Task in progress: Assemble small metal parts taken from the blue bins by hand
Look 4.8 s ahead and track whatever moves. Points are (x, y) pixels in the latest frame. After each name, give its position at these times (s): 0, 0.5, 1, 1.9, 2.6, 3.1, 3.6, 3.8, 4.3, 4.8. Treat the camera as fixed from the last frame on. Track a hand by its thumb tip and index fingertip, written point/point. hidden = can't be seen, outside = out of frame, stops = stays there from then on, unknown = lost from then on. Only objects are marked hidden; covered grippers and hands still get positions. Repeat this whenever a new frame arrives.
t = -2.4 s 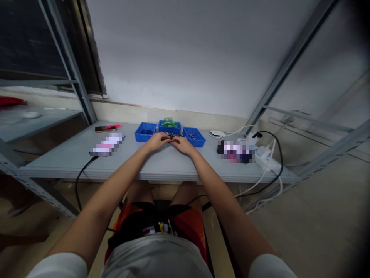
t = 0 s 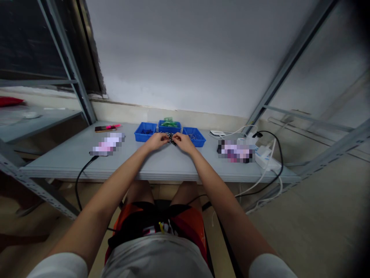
left hand: (169, 141)/(170, 141) (169, 139)/(170, 140) (171, 139)/(172, 139) (169, 138)/(169, 138) (141, 129)/(140, 129) (166, 135)/(167, 135) (169, 144)/(170, 145) (168, 143)/(170, 144) (170, 141)/(171, 141) (168, 139)/(167, 138)

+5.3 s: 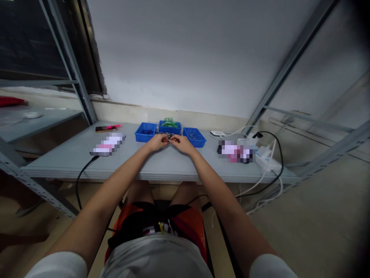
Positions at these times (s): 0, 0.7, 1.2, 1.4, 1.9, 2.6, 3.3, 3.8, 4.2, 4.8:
left hand: (168, 143)/(166, 144) (170, 140)/(169, 141) (170, 140)/(170, 140) (170, 141)/(170, 141) (170, 140)/(171, 141) (171, 141)/(172, 142) (169, 141)/(170, 141) (160, 131)/(161, 130) (170, 143)/(170, 145) (170, 143)/(171, 145)

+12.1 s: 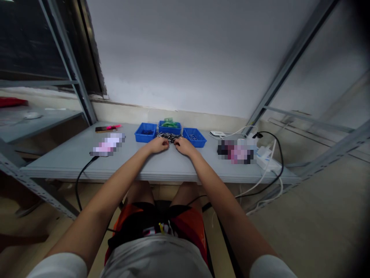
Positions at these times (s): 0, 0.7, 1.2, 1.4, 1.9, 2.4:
right hand: (176, 144)/(174, 145) (177, 145)/(172, 145) (173, 142)/(169, 139) (172, 142)/(169, 139) (170, 141)/(168, 139) (174, 138)/(171, 137)

